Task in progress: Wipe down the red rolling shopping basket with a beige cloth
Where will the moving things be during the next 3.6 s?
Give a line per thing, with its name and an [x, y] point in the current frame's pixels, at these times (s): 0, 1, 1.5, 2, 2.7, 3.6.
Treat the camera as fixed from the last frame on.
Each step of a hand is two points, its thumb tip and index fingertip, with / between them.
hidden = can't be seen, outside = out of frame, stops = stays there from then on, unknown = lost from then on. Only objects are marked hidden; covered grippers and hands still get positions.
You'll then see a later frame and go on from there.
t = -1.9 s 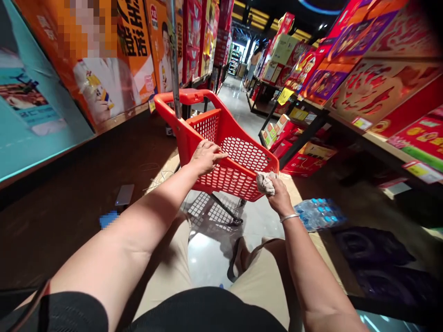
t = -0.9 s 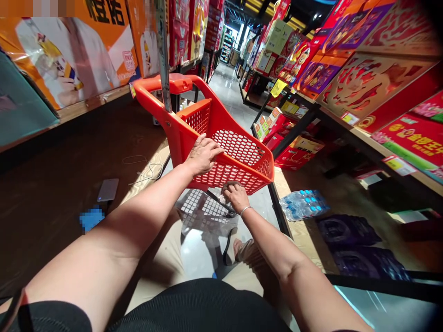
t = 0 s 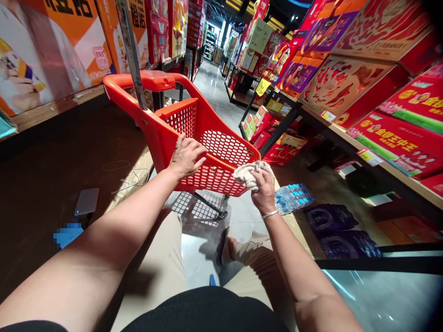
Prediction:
red rolling shopping basket: [194, 141] [194, 144] [195, 142] [197, 143] [209, 142] [213, 141]
beige cloth: [249, 174] [250, 183] [257, 179] [246, 165] hidden [225, 177]
left hand: [205, 158]/[209, 153] [226, 174]/[230, 165] [231, 181]/[235, 169] [231, 180]/[233, 170] [232, 175]/[234, 169] [214, 179]/[218, 174]
right hand: [250, 185]/[246, 175] [239, 191]/[253, 182] [248, 185]/[258, 178] [249, 172]/[247, 170] unknown

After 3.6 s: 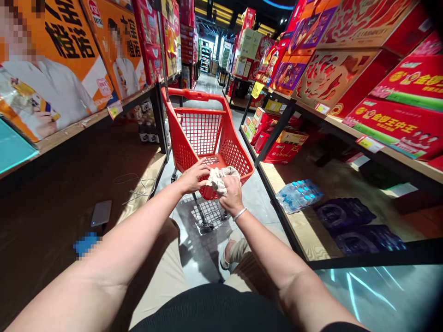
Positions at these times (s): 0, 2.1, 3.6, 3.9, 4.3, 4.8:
red rolling shopping basket: [206, 146] [197, 145] stops
beige cloth: [221, 178] [211, 176] hidden [221, 166] [215, 183] [236, 167]
left hand: [210, 181]/[214, 176] [205, 186]/[202, 182] [204, 188]/[207, 187] [199, 186]/[200, 187] [206, 193]/[210, 184] [206, 192]/[208, 183]

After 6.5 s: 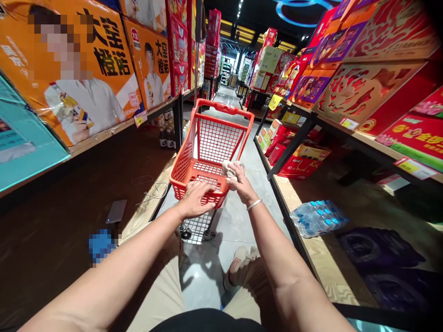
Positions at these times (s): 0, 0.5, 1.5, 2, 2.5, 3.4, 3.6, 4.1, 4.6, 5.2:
red rolling shopping basket: [210, 157] [207, 158] [209, 157] [211, 157] [208, 156] [213, 160] [215, 161] [220, 167] stops
beige cloth: [232, 170] [236, 160] [227, 179] [228, 181] [228, 183] [228, 191] [224, 200] [241, 189] [267, 174] [254, 181]
left hand: [213, 204]/[214, 193] [208, 204]/[208, 195] [211, 204]/[217, 193] [211, 204]/[217, 196] [211, 203]/[215, 194] [207, 207]/[207, 202] [207, 206]/[207, 203] [209, 207]/[206, 209] [209, 209]/[210, 209] [216, 207]/[227, 192]
right hand: [226, 179]/[226, 166] [235, 164]/[236, 155] [224, 187]/[225, 180] unknown

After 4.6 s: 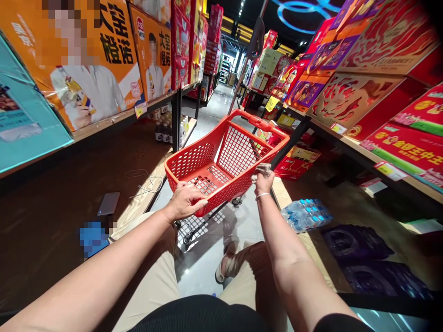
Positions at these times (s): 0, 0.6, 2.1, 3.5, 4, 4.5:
beige cloth: [262, 171] [250, 176] hidden hidden [252, 173] [252, 164]
left hand: [208, 201]/[208, 201] [214, 199]/[224, 185] [215, 195]/[223, 176] [214, 196]/[220, 177] [215, 195]/[223, 175] [220, 201]/[226, 177]
right hand: [259, 170]/[264, 165] [246, 182]/[252, 174] unknown

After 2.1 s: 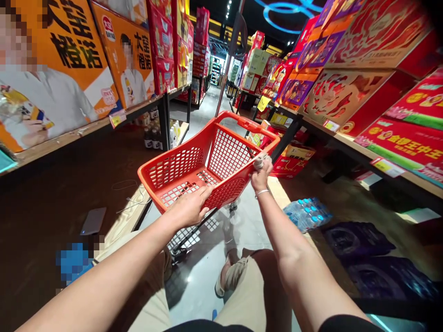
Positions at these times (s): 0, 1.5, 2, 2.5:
beige cloth: hidden hidden [246, 179] [245, 170]

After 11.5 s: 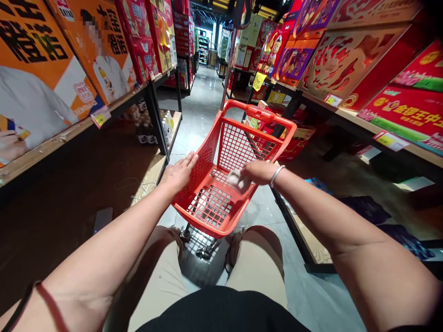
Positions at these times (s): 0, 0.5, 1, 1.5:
red rolling shopping basket: [228, 172] [234, 167] [232, 164] [226, 158]
beige cloth: [237, 180] [219, 223] [253, 167] [249, 156]
left hand: [185, 171]/[197, 156] [189, 167]/[200, 153] [221, 182]/[220, 171] [215, 197]/[215, 194]
right hand: [248, 185]/[243, 183] [229, 218]/[212, 223] [255, 175]/[248, 167] [254, 166]/[247, 160]

